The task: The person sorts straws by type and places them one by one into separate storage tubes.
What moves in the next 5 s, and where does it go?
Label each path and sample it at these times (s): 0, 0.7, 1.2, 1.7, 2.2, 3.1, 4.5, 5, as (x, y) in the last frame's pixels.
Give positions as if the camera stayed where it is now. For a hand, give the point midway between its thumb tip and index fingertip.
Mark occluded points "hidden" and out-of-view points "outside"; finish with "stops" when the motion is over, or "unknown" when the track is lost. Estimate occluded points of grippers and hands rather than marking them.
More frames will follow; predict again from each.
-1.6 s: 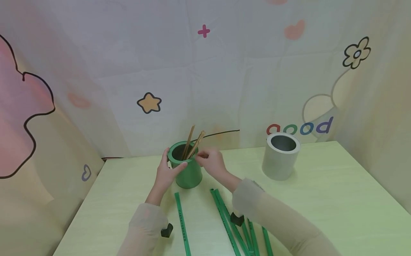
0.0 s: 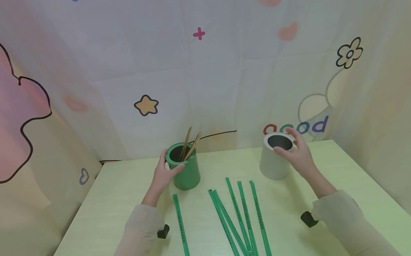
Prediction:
green wrapped straw: (181, 228) (181, 228) (181, 228) (181, 228) (183, 228) (182, 228) (181, 225) (191, 220)
left hand: (179, 153) (173, 165) (172, 179) (177, 194) (183, 196) (186, 197) (186, 194) (195, 186)
right hand: (278, 137) (290, 144) unknown

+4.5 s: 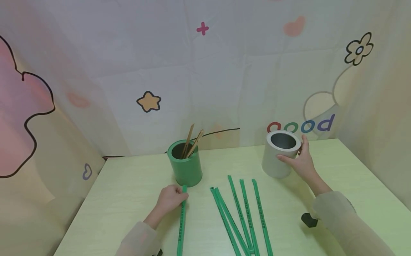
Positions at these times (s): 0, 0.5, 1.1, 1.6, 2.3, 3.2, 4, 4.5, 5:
green wrapped straw: (182, 223) (193, 218) (209, 212) (220, 202) (233, 178) (247, 129) (265, 134) (271, 139) (271, 139)
left hand: (187, 192) (197, 184) (208, 174) (213, 160) (223, 145) (227, 119) (249, 123) (260, 134) (240, 146)

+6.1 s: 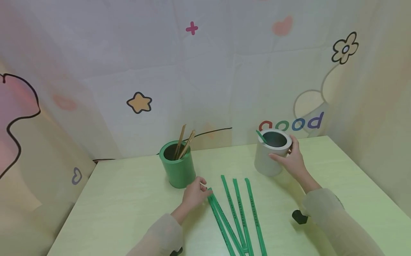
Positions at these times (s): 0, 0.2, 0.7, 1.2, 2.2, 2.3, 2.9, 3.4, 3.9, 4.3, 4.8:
green wrapped straw: (221, 223) (221, 223) (220, 223) (213, 223) (206, 221) (206, 219) (223, 195) (237, 151) (241, 133) (246, 129) (257, 133)
left hand: (211, 183) (211, 188) (215, 192) (214, 194) (211, 194) (211, 193) (218, 169) (226, 139) (228, 127) (234, 123) (250, 127)

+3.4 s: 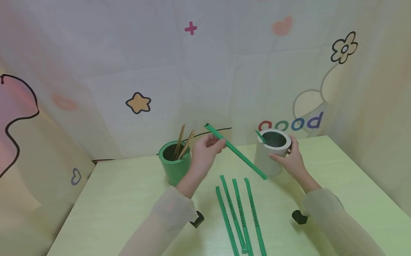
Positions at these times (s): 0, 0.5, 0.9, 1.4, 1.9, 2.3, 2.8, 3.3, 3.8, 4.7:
green wrapped straw: (236, 151) (239, 133) (244, 129) (256, 133) (255, 132) (260, 141) stops
white storage tube: (271, 153) (271, 153) (271, 153) (267, 150) (263, 147) (261, 147) (262, 149) (265, 153) stops
left hand: (225, 139) (227, 127) (233, 123) (249, 127) (256, 130) (245, 134) (229, 145) (222, 163) (216, 182) (221, 193)
right hand: (275, 143) (275, 143) (276, 142) (277, 147) (271, 139) (265, 140) (267, 143) (270, 148) (273, 144) (273, 143)

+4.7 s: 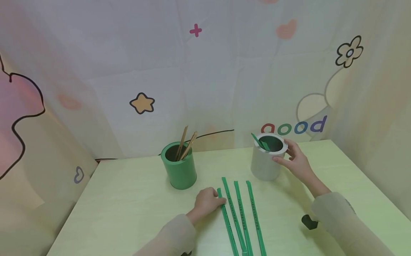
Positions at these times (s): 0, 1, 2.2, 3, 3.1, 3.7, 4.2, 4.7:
green wrapped straw: (227, 223) (226, 223) (244, 187) (238, 135) (235, 133) (246, 133) (257, 141) (258, 141)
left hand: (222, 195) (220, 195) (227, 159) (219, 129) (219, 127) (237, 127) (249, 136) (238, 155)

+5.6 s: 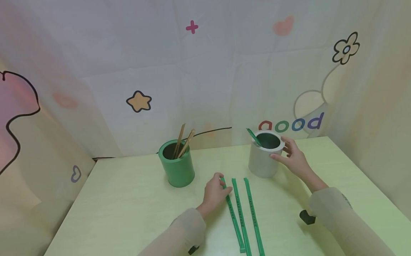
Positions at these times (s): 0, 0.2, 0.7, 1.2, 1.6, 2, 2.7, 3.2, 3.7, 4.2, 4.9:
green wrapped straw: (232, 213) (232, 213) (233, 212) (234, 212) (227, 213) (228, 212) (232, 191) (237, 156) (237, 133) (239, 130) (252, 134)
left hand: (229, 178) (229, 180) (230, 183) (228, 183) (228, 184) (228, 185) (226, 168) (227, 141) (228, 126) (232, 125) (250, 132)

